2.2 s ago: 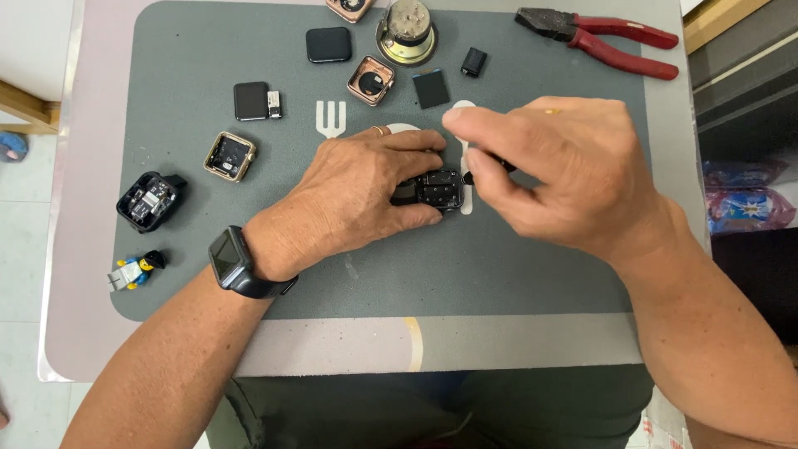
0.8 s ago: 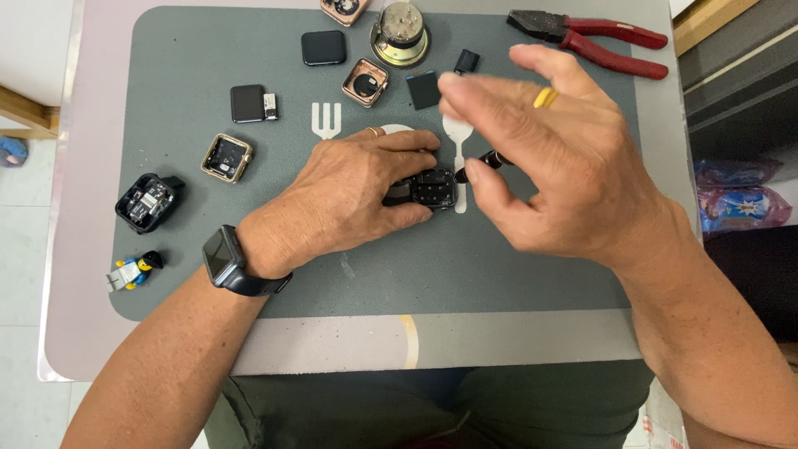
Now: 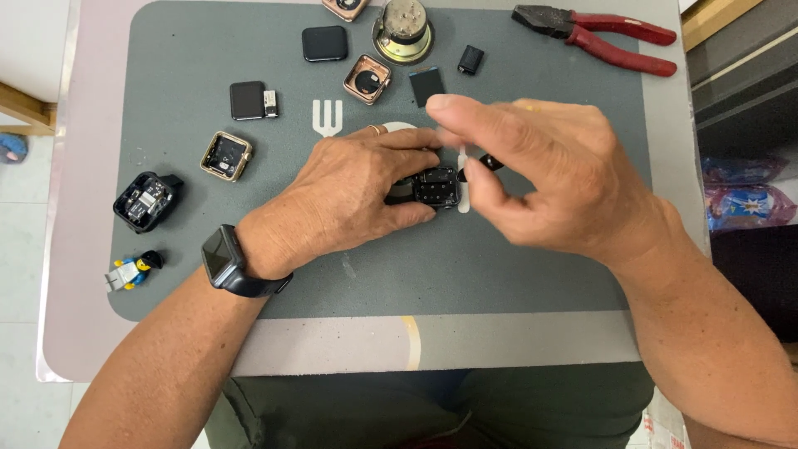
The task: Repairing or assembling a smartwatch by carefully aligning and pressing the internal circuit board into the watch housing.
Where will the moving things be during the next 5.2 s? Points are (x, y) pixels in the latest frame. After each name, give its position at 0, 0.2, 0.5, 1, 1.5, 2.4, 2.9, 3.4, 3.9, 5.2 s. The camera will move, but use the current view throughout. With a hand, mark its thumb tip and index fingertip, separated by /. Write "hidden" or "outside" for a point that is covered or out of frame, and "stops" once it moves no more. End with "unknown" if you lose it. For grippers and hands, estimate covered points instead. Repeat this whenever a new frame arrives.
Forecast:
small black precision screwdriver: (491, 162) (495, 158) (500, 157) (490, 167) (493, 161) (500, 154) (496, 162) (500, 157) (500, 159) (465, 178)
left hand: (426, 212)/(433, 163) (429, 211)/(435, 164) (430, 210)/(432, 162) (429, 210)/(433, 161) (429, 211)/(435, 159) (430, 209)/(436, 160) (429, 211)/(435, 163) (430, 212)/(436, 162) (430, 212)/(436, 160) (427, 210)/(450, 152)
right hand: (484, 142)/(446, 106) (476, 133)/(452, 98) (487, 123)/(451, 104) (472, 131)/(444, 113) (477, 138)/(450, 103) (481, 116)/(457, 96) (481, 128)/(449, 109) (485, 125)/(452, 100) (475, 121)/(452, 105) (486, 159)/(431, 140)

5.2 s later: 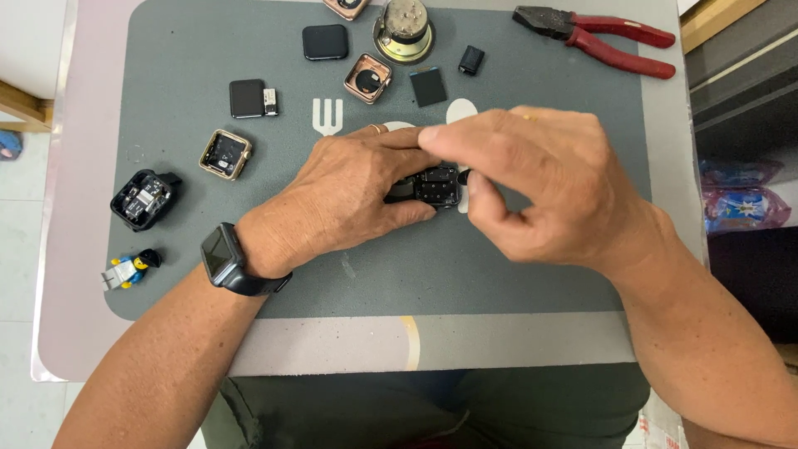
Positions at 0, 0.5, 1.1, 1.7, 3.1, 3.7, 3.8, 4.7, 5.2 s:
small black precision screwdriver: (466, 177) (501, 159) (500, 160) (501, 161) (501, 158) (505, 156) (501, 158) (495, 163) (492, 166)
right hand: (487, 159)/(432, 139) (485, 124)/(459, 110) (474, 126)/(454, 113) (474, 126)/(452, 110) (492, 132)/(453, 111) (472, 125)/(461, 104) (497, 134)/(452, 105) (473, 126)/(445, 116) (495, 148)/(445, 122)

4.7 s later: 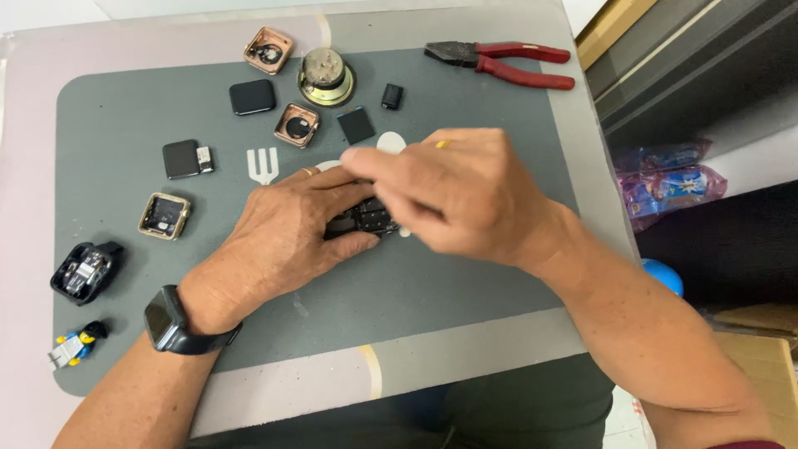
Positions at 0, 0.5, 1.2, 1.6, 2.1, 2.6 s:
small black precision screwdriver: (411, 194) (409, 196) (412, 190) (416, 185) stops
right hand: (390, 161)/(354, 160) (413, 179)/(356, 164) (405, 174)/(359, 156) (401, 160)/(363, 147) (416, 161)/(365, 137) (388, 168)/(362, 140)

